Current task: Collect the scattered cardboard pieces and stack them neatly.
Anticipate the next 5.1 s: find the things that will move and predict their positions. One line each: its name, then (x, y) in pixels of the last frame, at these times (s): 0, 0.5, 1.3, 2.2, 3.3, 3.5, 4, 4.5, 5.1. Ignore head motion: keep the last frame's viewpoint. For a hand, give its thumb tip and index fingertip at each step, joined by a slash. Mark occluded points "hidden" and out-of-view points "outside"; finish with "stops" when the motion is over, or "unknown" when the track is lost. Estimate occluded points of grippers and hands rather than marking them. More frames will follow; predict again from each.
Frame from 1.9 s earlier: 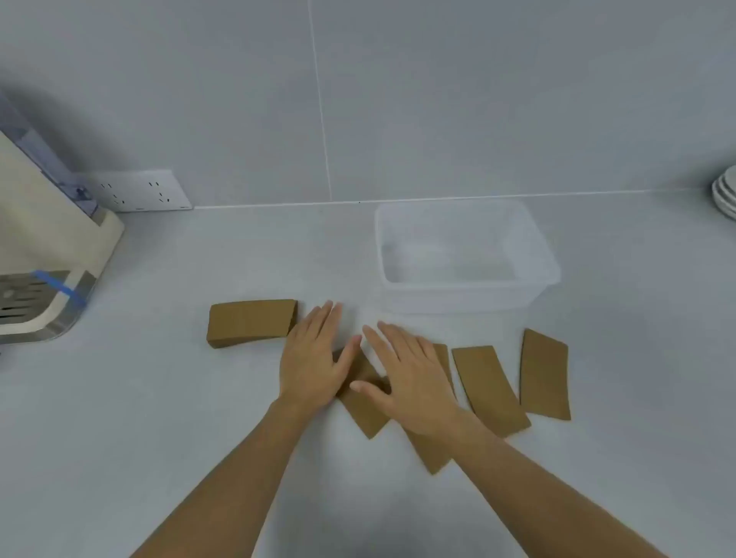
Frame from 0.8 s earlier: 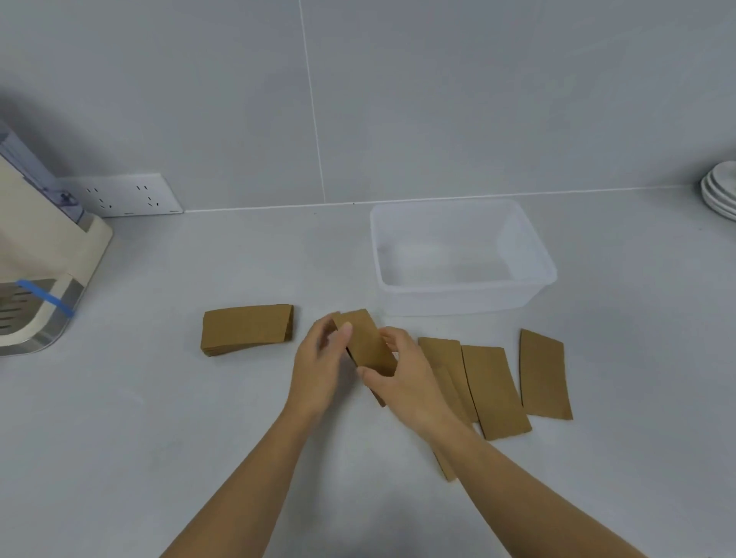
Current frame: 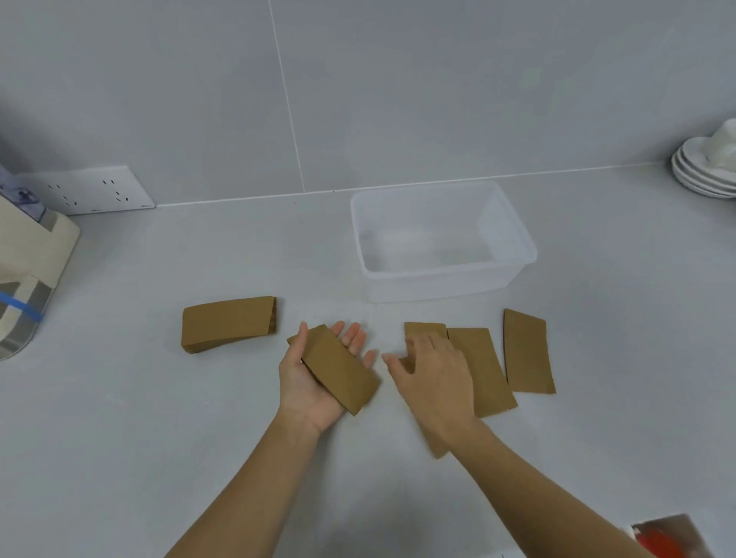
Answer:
brown cardboard sleeve bundle: (339, 368) (339, 368) (357, 387) (392, 379) (360, 363) (356, 365) (356, 367) (342, 369) (295, 371)
brown cardboard sleeve: (428, 414) (415, 403) (353, 393) hidden hidden hidden hidden hidden hidden
brown cardboard sleeve: (483, 370) (483, 370) (483, 370) (477, 364) (364, 360) (359, 363) hidden hidden hidden
brown cardboard sleeve: (427, 338) (427, 338) (427, 338) (427, 338) (427, 338) (427, 338) (426, 364) (414, 356) (293, 364)
left hand: (312, 320)/(351, 322) (315, 319)/(352, 323) (343, 327)/(381, 331) (377, 321)/(414, 333) (338, 313)/(384, 320) (333, 314)/(377, 321) (320, 314)/(367, 323) (307, 315)/(352, 325) (261, 323)/(323, 323)
right hand: (386, 349)/(406, 338) (394, 366)/(416, 337) (328, 351)/(348, 324) (459, 369)/(489, 355) (353, 364)/(369, 335) (348, 366)/(361, 346) (403, 359)/(457, 328) (406, 364)/(431, 344) (292, 370)/(314, 329)

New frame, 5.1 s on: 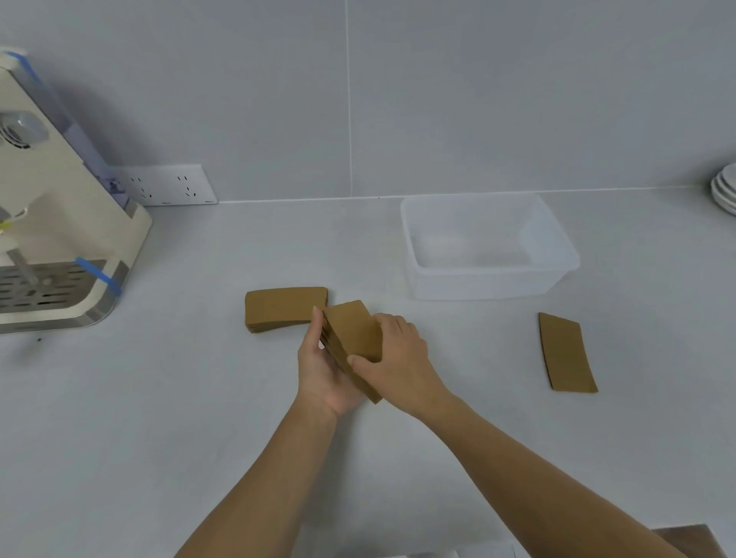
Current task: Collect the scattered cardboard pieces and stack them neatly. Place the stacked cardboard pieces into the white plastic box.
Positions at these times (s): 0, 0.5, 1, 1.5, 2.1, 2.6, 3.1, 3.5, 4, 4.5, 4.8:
brown cardboard sleeve bundle: (351, 352) (398, 357) (444, 367) (444, 362) (374, 346) (351, 350) (344, 362) (328, 369) (286, 313) (275, 292) (274, 283)
brown cardboard sleeve: (358, 341) (403, 352) hidden hidden hidden hidden hidden hidden hidden hidden hidden
brown cardboard sleeve: (566, 353) (566, 353) (565, 347) (531, 346) (383, 335) (357, 344) hidden hidden hidden hidden hidden
left hand: (325, 304)/(375, 312) (376, 308)/(410, 320) (432, 316)/(454, 327) (427, 310)/(450, 321) (346, 302)/(388, 308) (344, 311)/(342, 300) (362, 347)/(354, 304) (358, 370)/(361, 324) (239, 303)/(283, 303) (238, 308)/(247, 300) (232, 284)/(239, 291)
right hand: (350, 350)/(368, 316) (400, 345)/(408, 334) (542, 353)/(592, 343) (525, 361)/(553, 339) (383, 355)/(388, 314) (353, 363)/(348, 334) (359, 307)/(350, 303) (336, 332)/(323, 314) (311, 287)/(312, 271) (305, 278)/(312, 271) (303, 274)/(314, 277)

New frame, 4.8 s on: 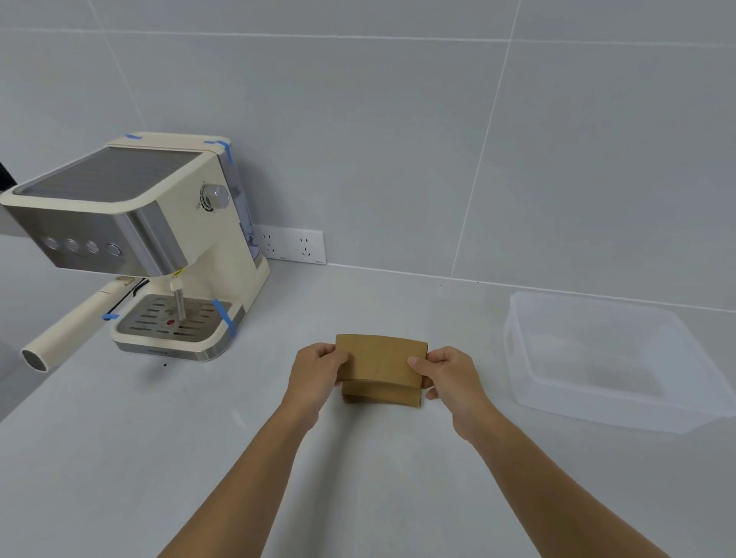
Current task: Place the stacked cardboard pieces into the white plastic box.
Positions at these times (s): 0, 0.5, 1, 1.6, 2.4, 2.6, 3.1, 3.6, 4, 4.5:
brown cardboard sleeve bundle: (381, 360) (384, 377) (384, 380) (387, 380) (383, 394) (383, 394) (385, 397) (385, 405) (380, 418) (372, 420)
left hand: (341, 353)/(347, 361) (348, 371)/(348, 376) (373, 372)/(349, 369) (379, 392)/(366, 365) (347, 361)/(360, 380) (345, 359)/(359, 374) (356, 367)/(368, 367) (350, 380)/(366, 385) (343, 389)/(356, 400) (376, 438)/(353, 390)
right hand: (410, 357)/(420, 361) (411, 372)/(419, 381) (394, 370)/(421, 371) (397, 385)/(402, 371) (405, 360)/(400, 378) (408, 359)/(404, 362) (406, 361)/(404, 363) (408, 376)/(401, 383) (410, 385)/(406, 410) (410, 385)/(403, 410)

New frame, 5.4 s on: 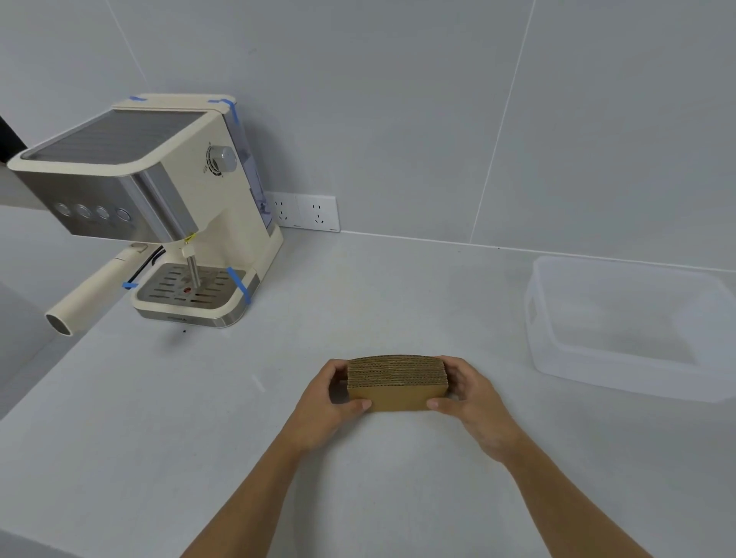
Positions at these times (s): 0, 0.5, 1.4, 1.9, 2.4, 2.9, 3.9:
brown cardboard sleeve bundle: (397, 383) (406, 369) (656, 258) (634, 302) (610, 312) (601, 309) (602, 310)
left hand: (369, 402)/(363, 369) (377, 385)/(368, 353) (625, 262)/(605, 239) (607, 287)/(593, 290) (582, 295)/(559, 299) (577, 291)/(548, 298) (581, 297)/(565, 300)
right hand: (426, 407)/(426, 366) (439, 383)/(447, 351) (700, 271)/(712, 244) (677, 306)/(666, 302) (645, 316)/(640, 316) (633, 306)/(629, 311) (636, 310)/(632, 315)

